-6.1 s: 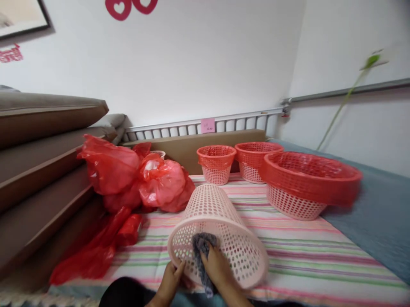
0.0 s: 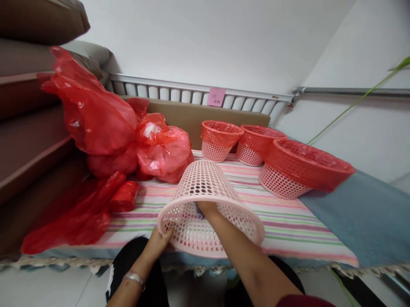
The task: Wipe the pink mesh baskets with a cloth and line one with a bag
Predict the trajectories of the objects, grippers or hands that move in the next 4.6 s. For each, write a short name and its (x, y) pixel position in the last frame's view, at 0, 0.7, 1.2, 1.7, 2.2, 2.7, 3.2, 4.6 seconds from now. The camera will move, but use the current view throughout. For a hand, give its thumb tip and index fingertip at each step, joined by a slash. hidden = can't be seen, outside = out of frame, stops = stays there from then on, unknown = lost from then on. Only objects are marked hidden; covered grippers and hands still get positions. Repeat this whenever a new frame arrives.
gray cloth: (199, 210) (194, 220) (198, 209) (201, 202) (190, 238) (195, 219) (199, 205) (197, 206)
left hand: (174, 226)/(176, 218) (186, 240)/(185, 246) (181, 230)/(180, 243) (182, 230)/(182, 240) (182, 230)/(180, 240) (181, 229)/(178, 242) (183, 235)/(184, 242) (180, 227)/(178, 238)
right hand: (197, 190)/(197, 184) (196, 222)/(195, 213) (201, 207)/(201, 200) (204, 186)/(204, 185) (193, 245)/(191, 231) unknown

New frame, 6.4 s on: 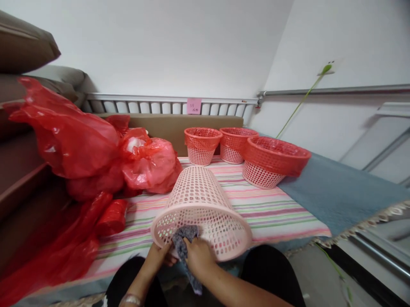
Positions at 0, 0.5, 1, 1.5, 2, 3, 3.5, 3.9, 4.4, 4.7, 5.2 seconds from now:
gray cloth: (184, 245) (188, 211) (188, 210) (184, 241) (189, 208) (187, 223) (189, 215) (190, 210) (190, 220) (190, 231) (190, 245)
left hand: (174, 238)/(174, 244) (173, 236)/(174, 252) (175, 238)/(177, 248) (174, 238)/(175, 249) (172, 237)/(171, 250) (177, 241)/(177, 255) (178, 240)/(180, 251) (179, 243)/(181, 252) (179, 245)/(180, 251) stops
right hand: (190, 249)/(185, 239) (188, 195)/(187, 192) (189, 195)/(187, 193) (188, 251)/(186, 237) (189, 190)/(189, 186) (192, 223)/(189, 218) unknown

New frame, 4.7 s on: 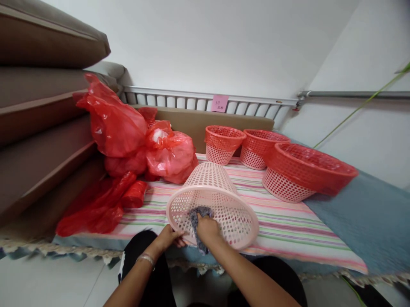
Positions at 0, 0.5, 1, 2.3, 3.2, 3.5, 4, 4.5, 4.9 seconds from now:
gray cloth: (198, 222) (196, 234) (197, 234) (203, 205) (202, 201) (200, 204) (192, 217) (200, 200) (193, 211)
left hand: (186, 231)/(187, 235) (186, 231)/(186, 236) (186, 231)/(186, 236) (190, 231)/(190, 236) (178, 219)/(178, 224) (180, 218)/(179, 226) stops
right hand: (202, 221)/(198, 216) (199, 237)/(196, 226) (199, 238)/(197, 226) (208, 199)/(207, 197) (203, 187)/(203, 183) (202, 198)/(202, 195) (194, 220)/(195, 211) (200, 185)/(202, 184) (194, 210)/(195, 205)

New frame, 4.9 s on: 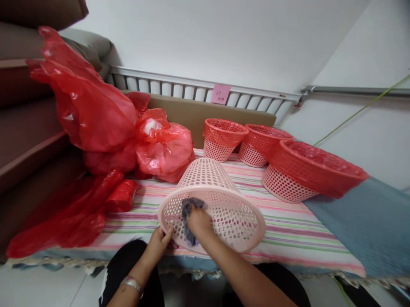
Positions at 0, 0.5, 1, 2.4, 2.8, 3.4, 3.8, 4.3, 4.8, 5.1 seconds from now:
gray cloth: (190, 214) (192, 214) (198, 199) hidden (194, 215) (195, 210) (197, 205) (193, 241) (198, 213) (199, 207)
left hand: (176, 226)/(174, 235) (177, 226)/(174, 244) (178, 228)/(176, 238) (181, 231)/(180, 241) (184, 233)/(183, 244) (181, 232)/(177, 247) (185, 237)/(182, 248) (185, 239)/(182, 248) (183, 237)/(180, 248) (182, 235)/(181, 246)
right hand: (191, 214)/(192, 207) (195, 212)/(195, 206) (198, 185)/(199, 183) unknown

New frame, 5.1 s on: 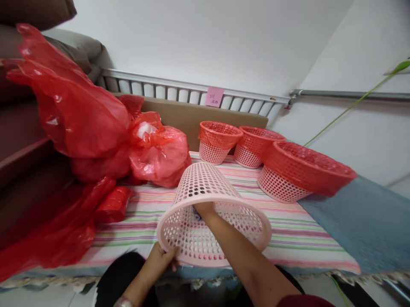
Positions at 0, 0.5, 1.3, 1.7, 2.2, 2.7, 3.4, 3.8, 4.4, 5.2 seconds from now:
pink mesh basket: (210, 213) (213, 218) (212, 215) (215, 216) (212, 216) (201, 220) (207, 205) (202, 200) (208, 201) (214, 208)
gray cloth: (197, 213) (193, 247) (198, 215) (195, 222) (192, 216) (205, 230) (203, 199) (212, 205) (226, 214) (205, 191)
left hand: (180, 245)/(178, 257) (180, 245)/(179, 257) (183, 251)/(180, 259) (187, 260)/(184, 266) (187, 255)/(184, 262) (198, 290)/(187, 301) (199, 207)/(197, 190) unknown
right hand: (194, 192)/(195, 187) (198, 253)/(195, 236) (191, 194)/(193, 188) (199, 211)/(198, 207) (192, 221)/(194, 211) (260, 277)/(252, 264) (233, 226)/(224, 217) (232, 217)/(222, 208) (235, 220)/(226, 210) (242, 214)/(234, 206)

